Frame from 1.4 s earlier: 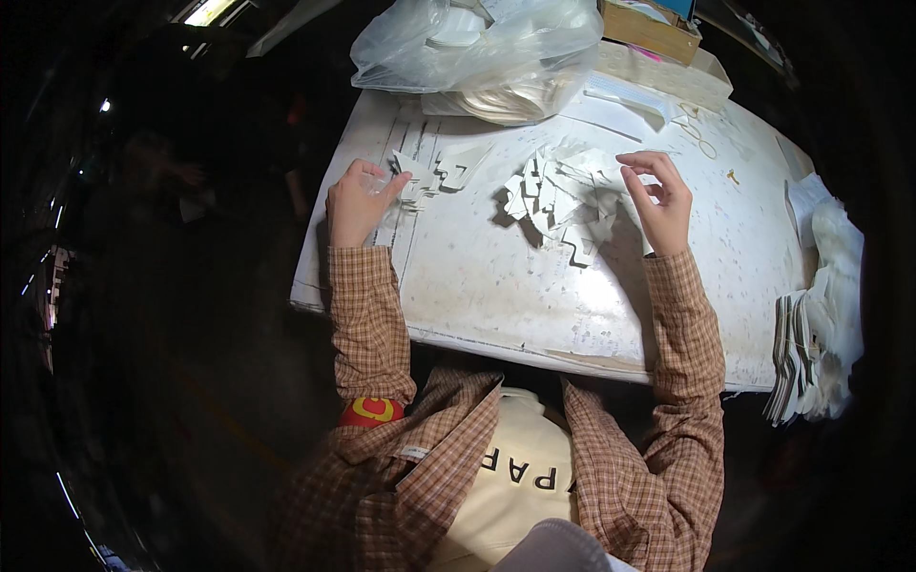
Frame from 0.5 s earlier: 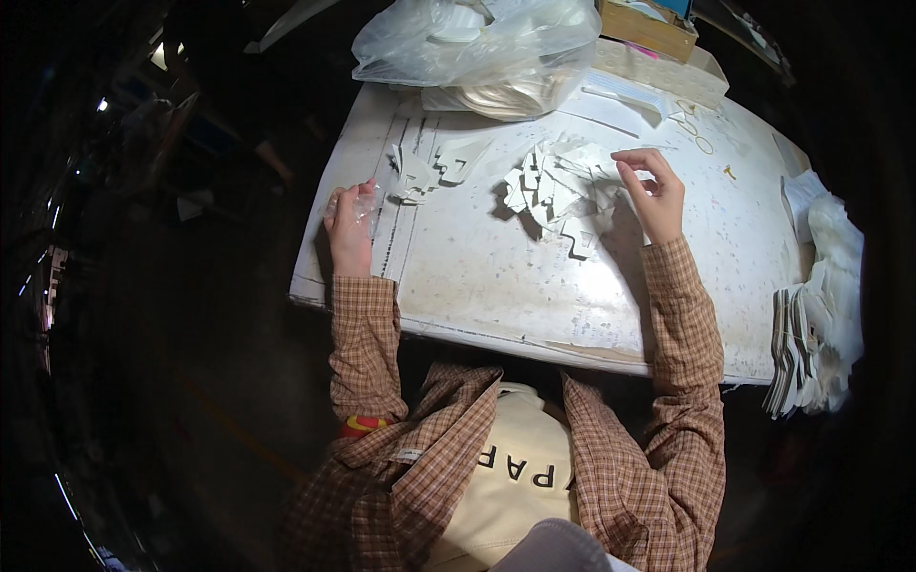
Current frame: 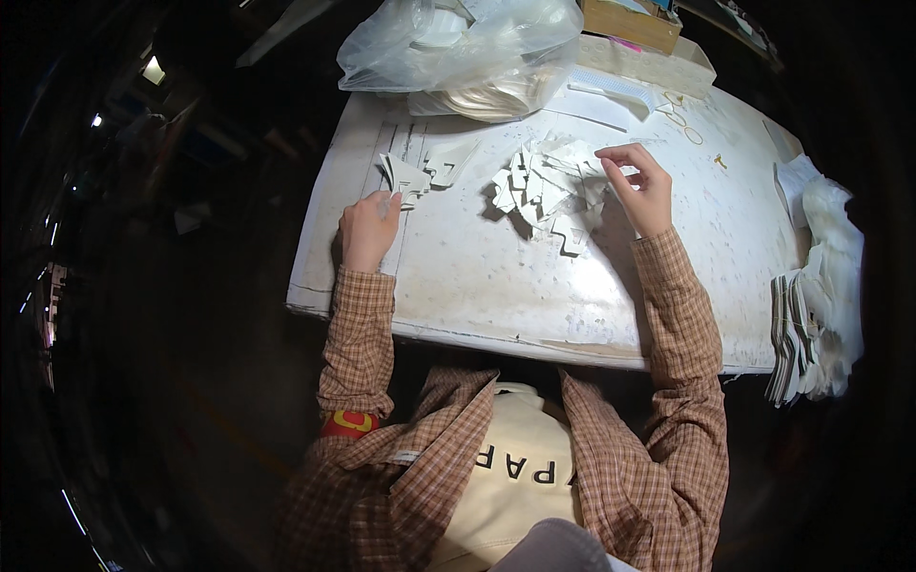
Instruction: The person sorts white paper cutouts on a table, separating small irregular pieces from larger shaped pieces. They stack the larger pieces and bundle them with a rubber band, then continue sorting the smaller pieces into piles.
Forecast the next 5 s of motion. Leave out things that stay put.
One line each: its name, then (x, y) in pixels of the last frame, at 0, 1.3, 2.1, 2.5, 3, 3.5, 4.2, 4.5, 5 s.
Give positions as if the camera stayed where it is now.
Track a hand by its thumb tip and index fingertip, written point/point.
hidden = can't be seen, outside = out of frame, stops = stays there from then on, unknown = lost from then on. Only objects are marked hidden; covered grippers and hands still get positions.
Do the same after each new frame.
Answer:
clear plastic scrap: (384, 204) (363, 305) (538, 176) (509, 158) (521, 184) (522, 180) (548, 189) stops
white notched paper cutout: hidden (613, 169) (584, 163) (578, 134) (589, 134) (610, 142) (621, 170) (634, 141) (596, 153)
white notched paper cutout: hidden hidden hidden hidden hidden (560, 158) (585, 205) (580, 157) (586, 159)
left hand: (399, 196)/(389, 196) (377, 261)/(378, 277) (565, 180)/(557, 172) (536, 149)/(536, 141) (537, 149)/(538, 165) (560, 178)/(559, 188) (574, 193)/(574, 189) (558, 167)/(562, 174) (558, 162)/(571, 173)
right hand: (606, 162)/(600, 156) (601, 182)/(611, 163) (580, 174)/(574, 166) (604, 142)/(592, 133) (610, 139)/(593, 148) (614, 138)/(600, 150) (616, 160)/(611, 167) (634, 148)/(627, 137) (590, 173)/(591, 144)

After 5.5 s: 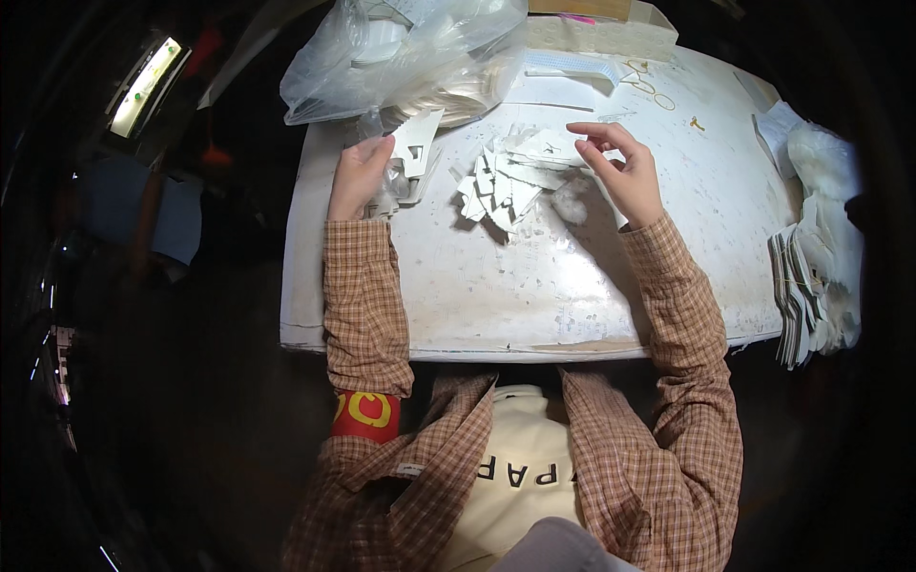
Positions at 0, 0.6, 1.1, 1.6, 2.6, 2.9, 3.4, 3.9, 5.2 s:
clear plastic scrap: (371, 140) (365, 154) (387, 179) (419, 210) (458, 159) (436, 146) (450, 147) (471, 160) (493, 177)
white notched paper cutout: (417, 140) (402, 177) stops
white notched paper cutout: (412, 146) (406, 181) stops
white pointed paper cutout: hidden hidden hidden hidden hidden (532, 155) (544, 149) (545, 158) (581, 178)
left hand: (392, 137)/(395, 143) (378, 127)/(371, 152) (416, 181)/(390, 174) (437, 207)/(423, 210) (445, 120)/(453, 135) (456, 123)/(450, 142) (481, 130)/(484, 125) (511, 149)/(488, 159) (512, 171)/(502, 170)
right hand: (576, 145)/(568, 130) (592, 144)/(589, 128) (581, 233)/(589, 200) (570, 225)/(564, 192) (540, 152)/(541, 120) (547, 169)/(542, 144) (562, 124)/(555, 113) (561, 137)/(553, 123) (575, 146)/(572, 146)

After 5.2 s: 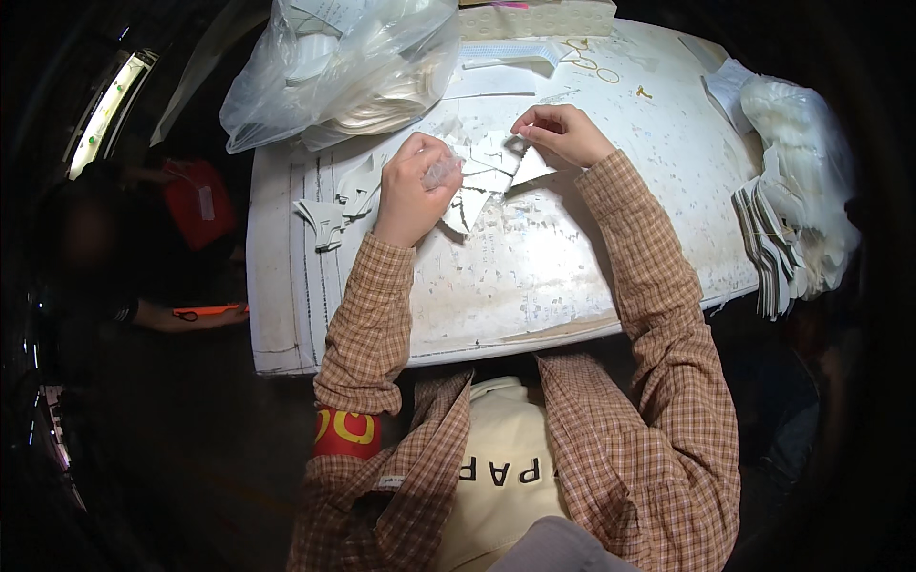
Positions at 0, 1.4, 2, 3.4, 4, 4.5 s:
clear plastic scrap: (438, 173) (453, 171) (403, 171) (370, 346) (407, 157) (417, 167)
white pointed paper cutout: (530, 164) (507, 147) (562, 164) (601, 185) (511, 167) (556, 157)
white elongated paper cutout: hidden (546, 205) (537, 226) stops
left hand: (456, 164)/(446, 164) (471, 183)/(488, 170) (380, 119)/(384, 160) (380, 316)/(371, 336) (425, 127)/(437, 154) (448, 150)/(456, 155)
right hand: (520, 133)/(517, 134) (507, 167)/(511, 166) (529, 126)/(534, 137) (600, 151)/(600, 141) (491, 117)/(493, 129) (524, 117)/(526, 124)

